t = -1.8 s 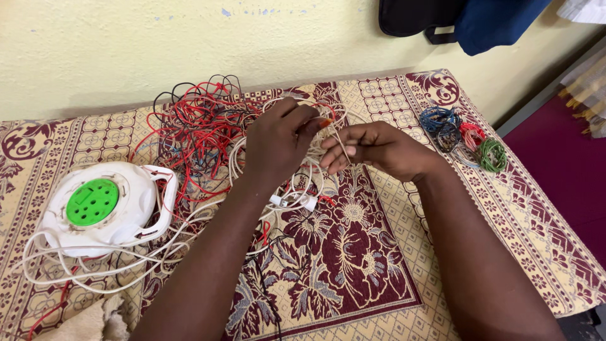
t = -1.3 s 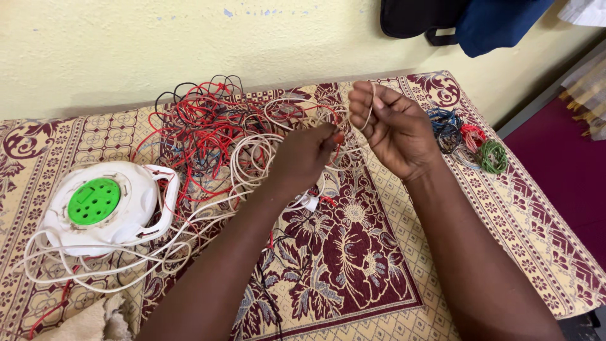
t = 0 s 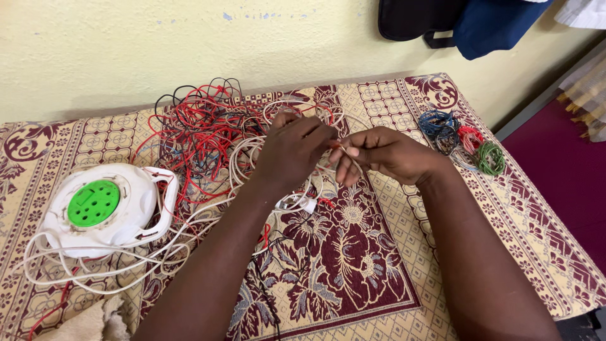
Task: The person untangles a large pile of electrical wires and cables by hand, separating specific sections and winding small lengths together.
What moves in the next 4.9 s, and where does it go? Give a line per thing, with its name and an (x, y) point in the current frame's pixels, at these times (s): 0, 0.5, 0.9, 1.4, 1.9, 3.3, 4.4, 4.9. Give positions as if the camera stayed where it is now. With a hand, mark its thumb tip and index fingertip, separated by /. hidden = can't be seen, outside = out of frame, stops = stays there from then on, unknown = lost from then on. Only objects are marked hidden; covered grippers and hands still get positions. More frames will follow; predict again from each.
thin beige wire: (348, 156) (389, 112) (405, 95) (338, 134) (349, 147) (335, 139) (430, 85) (358, 129)
left hand: (329, 143)/(331, 136) (326, 142)/(327, 136) (341, 158)/(344, 152) (318, 134)/(326, 123) (321, 133)/(323, 126) (318, 123)/(319, 119) (317, 145)/(316, 140) (320, 135)/(318, 130)
right hand: (348, 152)/(330, 159) (398, 95)/(381, 84) (417, 84)/(410, 66) (340, 132)/(326, 135) (353, 140)/(335, 144) (340, 139)/(331, 148) (448, 73)/(441, 53) (365, 121)/(355, 119)

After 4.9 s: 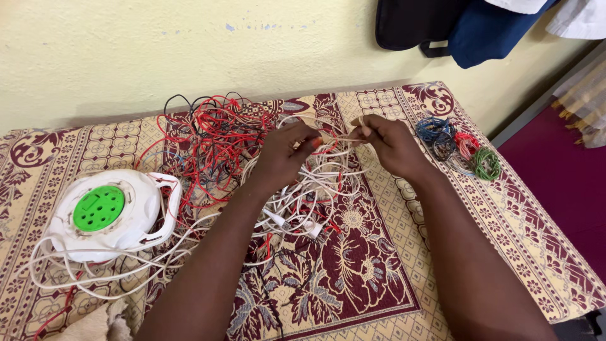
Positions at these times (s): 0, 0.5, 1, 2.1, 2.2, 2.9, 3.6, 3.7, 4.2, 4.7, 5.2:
thin beige wire: (357, 135) (354, 158) (455, 80) (377, 112) (379, 108) (341, 147) (374, 116) (376, 112) (381, 108) (346, 151) (347, 155)
left hand: (320, 141)/(318, 137) (316, 137)/(317, 134) (296, 146)/(288, 135) (344, 147)/(340, 145) (347, 151)/(340, 152) (332, 130)/(331, 126) (331, 139)/(328, 148) (337, 146)/(333, 151) (355, 171)/(356, 163) (337, 138)/(336, 135) (340, 137)/(336, 129)
right hand: (364, 127)/(354, 125) (357, 153)/(349, 168) (491, 78)/(490, 74) (390, 96)/(373, 89) (394, 93)/(377, 82) (343, 140)/(327, 146) (387, 102)/(371, 100) (393, 98)/(377, 92) (391, 97)/(376, 87) (351, 135)/(333, 146) (348, 140)/(335, 153)

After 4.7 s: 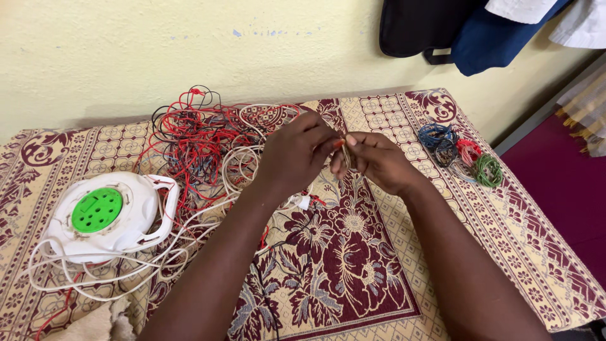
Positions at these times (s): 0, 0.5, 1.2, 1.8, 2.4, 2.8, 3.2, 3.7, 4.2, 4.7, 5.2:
thin beige wire: (346, 154) (347, 159) (340, 158) (345, 165) (336, 156) (330, 155) (318, 145) (320, 150) (318, 147) (322, 143) (320, 142)
left hand: (336, 141)/(335, 139) (339, 141)/(336, 133) (331, 141)/(331, 133) (334, 148)/(328, 143) (324, 145)/(321, 140) (314, 136)/(314, 131) (307, 131)/(305, 128) (308, 139)/(307, 135) (310, 133)/(315, 127) (317, 140)/(318, 124) (305, 118)/(310, 114)
right hand: (350, 138)/(333, 149) (348, 144)/(335, 157) (336, 155)/(329, 160) (337, 162)/(331, 162) (335, 147)/(325, 156) (329, 144)/(320, 143) (324, 142)/(323, 133) (331, 151)/(328, 147) (331, 145)/(329, 141) (333, 139)/(332, 135) (332, 139)/(331, 130)

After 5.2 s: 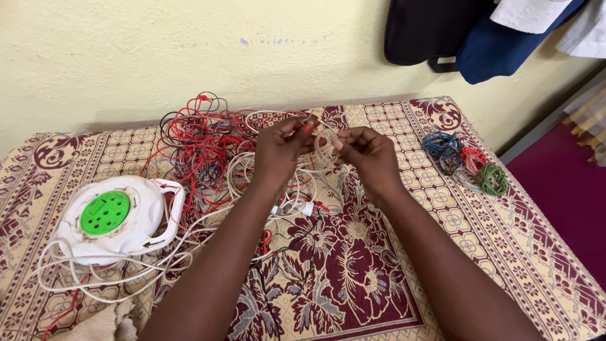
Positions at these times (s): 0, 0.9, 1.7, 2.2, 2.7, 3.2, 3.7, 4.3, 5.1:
left hand: (310, 125)/(315, 120) (321, 150)/(323, 133) (316, 158)/(331, 150) (318, 146)/(323, 143) (313, 136)/(314, 130) (317, 145)/(320, 136) (318, 156)/(331, 152) (310, 130)/(306, 123) (317, 141)/(316, 137)
right hand: (337, 145)/(336, 136) (338, 148)/(336, 142) (334, 156)/(331, 155) (333, 159)/(329, 158) (328, 150)/(320, 145) (335, 148)/(329, 145) (335, 146)/(328, 148) (333, 151)/(327, 148) (338, 145)/(331, 140)

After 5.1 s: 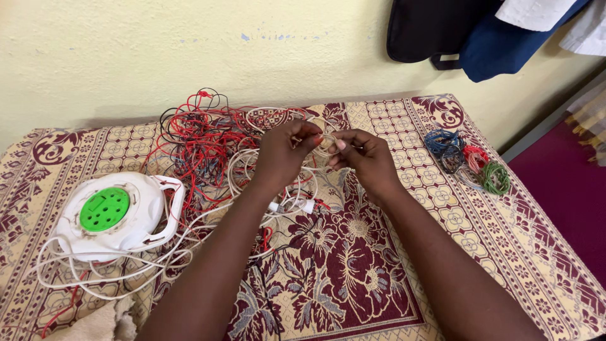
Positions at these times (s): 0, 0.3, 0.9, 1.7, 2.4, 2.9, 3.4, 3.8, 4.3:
thin beige wire: (325, 149) (331, 153) (403, 161) (432, 164) stops
thin beige wire: hidden hidden hidden hidden (315, 154) (312, 141) (303, 130) (313, 144) (322, 145)
left hand: (318, 139)/(317, 135) (322, 149)/(318, 141) (319, 149)/(317, 148) (261, 109)/(265, 114) (277, 143)/(278, 134) (288, 110)/(288, 109) (230, 87)/(224, 84) (273, 120)/(264, 86) (271, 115)/(270, 117)
right hand: (339, 143)/(332, 138) (344, 144)/(336, 140) (404, 153)/(402, 154) (374, 151)/(377, 144) (322, 168)/(318, 148) (326, 154)/(328, 135) (347, 139)/(341, 144) (335, 155)/(335, 152) (344, 153)/(345, 164)

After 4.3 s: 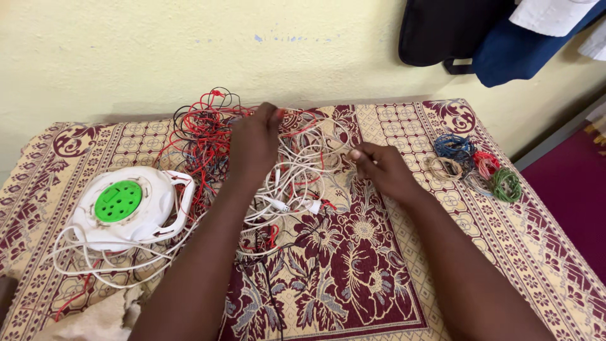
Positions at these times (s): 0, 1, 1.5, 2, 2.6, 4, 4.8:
thin beige wire: (331, 147) (340, 159) (360, 152) (332, 168) (349, 156) (353, 155) (340, 174)
left hand: (282, 116)/(280, 118) (300, 129)/(299, 128) (348, 179)/(339, 178) (323, 144)/(318, 143) (333, 160)/(332, 162) (332, 156)/(328, 158) (334, 157)/(327, 153)
right hand: (353, 155)/(354, 167) (360, 149)/(346, 164) (384, 125)/(368, 118) (338, 161)/(321, 170) (357, 140)/(340, 138) (358, 142)/(341, 144) (340, 162)/(323, 171)

